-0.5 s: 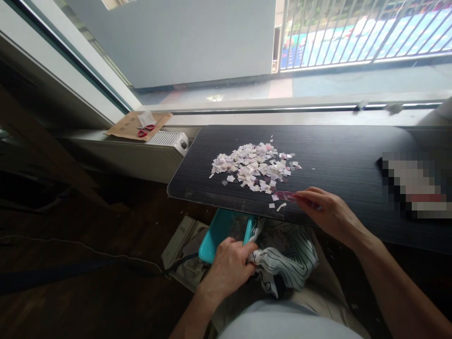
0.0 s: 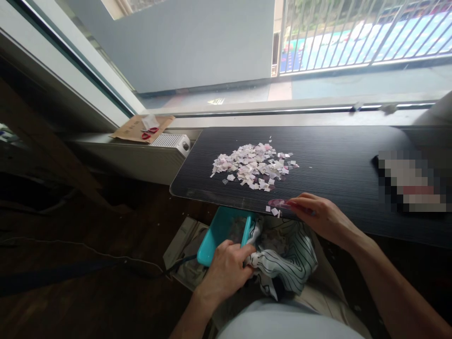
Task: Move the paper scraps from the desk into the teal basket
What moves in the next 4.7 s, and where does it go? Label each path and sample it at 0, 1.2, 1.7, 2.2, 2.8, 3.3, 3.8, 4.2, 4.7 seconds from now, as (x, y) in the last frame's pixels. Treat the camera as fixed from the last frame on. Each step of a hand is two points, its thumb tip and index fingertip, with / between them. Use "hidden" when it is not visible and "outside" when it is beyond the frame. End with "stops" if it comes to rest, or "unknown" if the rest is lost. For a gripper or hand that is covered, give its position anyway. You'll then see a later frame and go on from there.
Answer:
teal plastic basket: (225, 236) (227, 242) (230, 248) (229, 253) (236, 249) (230, 255) (226, 254) stops
basket lined with striped cloth: (284, 256) (285, 260) (287, 267) (290, 272) (293, 267) (298, 280) (292, 268) stops
translucent pink scraper: (280, 203) (285, 216) (295, 232) (295, 236) (302, 233) (315, 223) (276, 181) (283, 185) (277, 182)
left hand: (247, 263)/(254, 259) (252, 270)/(256, 264) (252, 282)/(257, 275) (248, 299)/(263, 274) (260, 293)/(260, 291) (258, 313)/(253, 311) (254, 302)/(245, 308) (254, 306)/(246, 306) (254, 309)/(251, 308)
right hand: (295, 209)/(288, 208) (301, 220)/(293, 218) (304, 240)/(297, 238) (304, 241)/(299, 238) (308, 238)/(306, 240) (325, 229)/(319, 228) (284, 185)/(283, 187) (293, 186)/(291, 187) (283, 187)/(282, 187)

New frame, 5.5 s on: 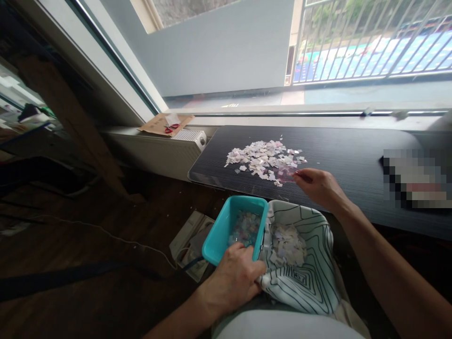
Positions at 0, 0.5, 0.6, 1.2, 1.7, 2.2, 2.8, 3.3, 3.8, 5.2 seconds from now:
teal plastic basket: (237, 231) (234, 227) (236, 221) (235, 218) (235, 219) (239, 220) (241, 221) (242, 221) (241, 220) (257, 223)
basket lined with striped cloth: (298, 254) (289, 244) (290, 241) (289, 237) (289, 237) (294, 240) (296, 241) (297, 242) (297, 241) (315, 250)
translucent pink scraper: (287, 174) (290, 181) (288, 178) (286, 182) (291, 195) (294, 178) (282, 173) (280, 179) (292, 174) (279, 184)
left hand: (261, 279)/(255, 279) (258, 263)/(253, 264) (259, 258)/(254, 257) (255, 250)/(252, 252) (255, 248)/(253, 251) (258, 253)/(256, 254) (262, 254)/(258, 254) (263, 255)/(260, 254) (262, 253)/(259, 254) (280, 260)/(275, 253)
right hand: (296, 178)/(294, 180) (296, 183)/(295, 184) (296, 182)/(294, 183) (296, 187)/(294, 191) (301, 197)/(300, 201) (303, 183)/(300, 186) (290, 177)/(287, 182) (286, 181)/(285, 185) (300, 178)/(299, 181) (286, 188)/(286, 194)

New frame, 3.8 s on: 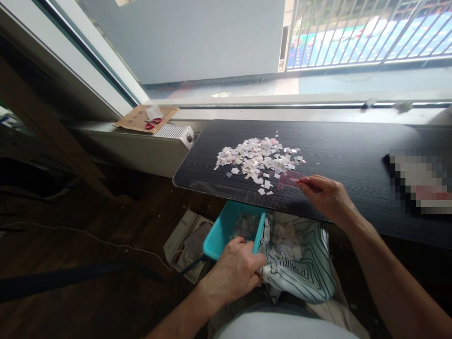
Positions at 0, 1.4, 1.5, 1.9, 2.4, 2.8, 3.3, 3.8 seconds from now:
teal plastic basket: (235, 233) (253, 235) (248, 233) (228, 231) (228, 231) (225, 229) (229, 230) (229, 230)
basket lined with striped cloth: (297, 255) (317, 266) (312, 263) (286, 249) (288, 248) (284, 246) (287, 247) (288, 247)
translucent pink scraper: (291, 179) (277, 193) (276, 190) (273, 187) (284, 187) (281, 186) (292, 189) (287, 202)
left hand: (259, 271)/(256, 272) (279, 278)/(273, 270) (273, 276)/(268, 270) (253, 266)/(250, 266) (252, 263)/(250, 264) (248, 261)/(248, 263) (251, 262)/(251, 263) (253, 261)/(251, 263)
right hand: (300, 185)/(298, 187) (285, 198)/(284, 203) (287, 195)/(285, 199) (282, 191)/(282, 196) (290, 192)/(288, 194) (290, 192)/(288, 195) (302, 197)/(300, 200) (297, 204)/(295, 207)

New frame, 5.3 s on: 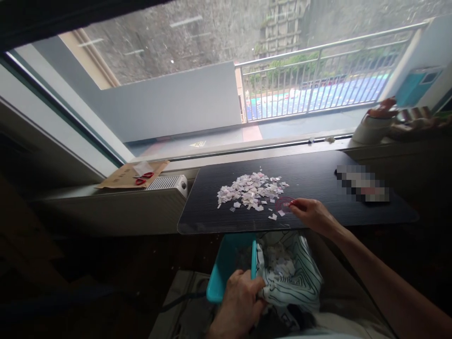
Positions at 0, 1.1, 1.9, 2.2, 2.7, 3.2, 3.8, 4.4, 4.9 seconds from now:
teal plastic basket: (233, 267) (251, 262) (247, 261) (246, 261) (247, 260) (247, 261) (260, 260) stops
basket lined with striped cloth: (287, 269) (307, 264) (301, 262) (300, 262) (302, 261) (301, 261) (321, 269) stops
translucent pink scraper: (284, 204) (291, 202) (284, 207) (286, 214) (290, 214) (289, 219) (270, 201) (272, 196) (268, 203)
left hand: (263, 299)/(264, 298) (281, 287)/(282, 289) (273, 282)/(276, 283) (272, 282)/(275, 284) (274, 282)/(277, 283) (275, 282)/(277, 284) (295, 295)/(289, 286) stops
right hand: (291, 207)/(289, 210) (298, 206)/(295, 211) (292, 210)/(289, 215) (293, 214)/(291, 219) (299, 217)/(298, 222) (296, 219)/(296, 225) (278, 203)/(277, 207) (279, 199)/(279, 202) (277, 204)/(277, 208)

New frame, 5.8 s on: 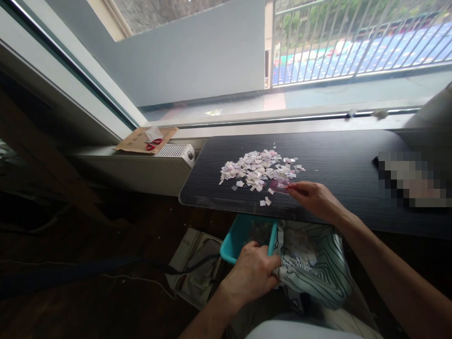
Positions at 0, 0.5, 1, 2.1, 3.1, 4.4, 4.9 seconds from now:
teal plastic basket: (249, 241) (223, 241) (223, 240) (254, 243) (259, 243) stops
basket lined with striped cloth: (312, 262) (279, 251) (278, 248) (321, 269) (326, 264) (317, 253) (317, 252)
translucent pink scraper: (280, 186) (277, 192) (286, 207) (296, 170) (293, 186) (284, 193) (283, 195)
pile of paper scraps: (260, 169) (260, 169) (260, 169) (261, 168) (262, 171) (267, 175) (266, 177)
left hand: (277, 277)/(273, 271) (248, 264)/(250, 266) (248, 263)/(250, 265) (283, 282)/(279, 278) (293, 285)/(286, 278) stops
right hand: (290, 191)/(290, 194) (287, 198)/(285, 199) (295, 209)/(293, 211) (305, 176)/(301, 176) (303, 192)/(298, 187) (295, 197)/(290, 194) (294, 201)/(289, 198)

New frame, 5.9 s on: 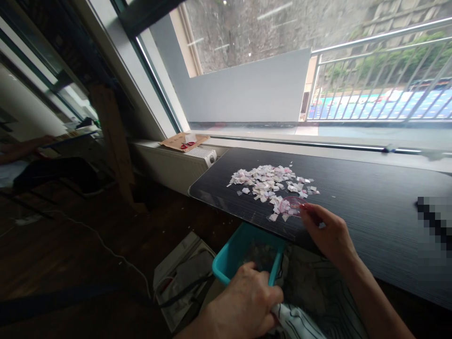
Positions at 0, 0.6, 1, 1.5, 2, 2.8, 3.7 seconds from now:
translucent pink scraper: (292, 204) (286, 209) (291, 207) (281, 215) (277, 219) (295, 213) (291, 219)
left hand: (277, 320)/(271, 308) (276, 319)/(271, 308) (276, 319)/(272, 308) (277, 314)/(273, 305) (276, 312)/(272, 304) (269, 308)/(266, 301) (269, 313)/(266, 306)
right hand: (302, 214)/(300, 209) (298, 218)/(295, 213) (302, 217)/(299, 212) (294, 224)/(289, 218) (290, 227)/(285, 223) (308, 218)/(304, 215) (301, 222)/(297, 219)

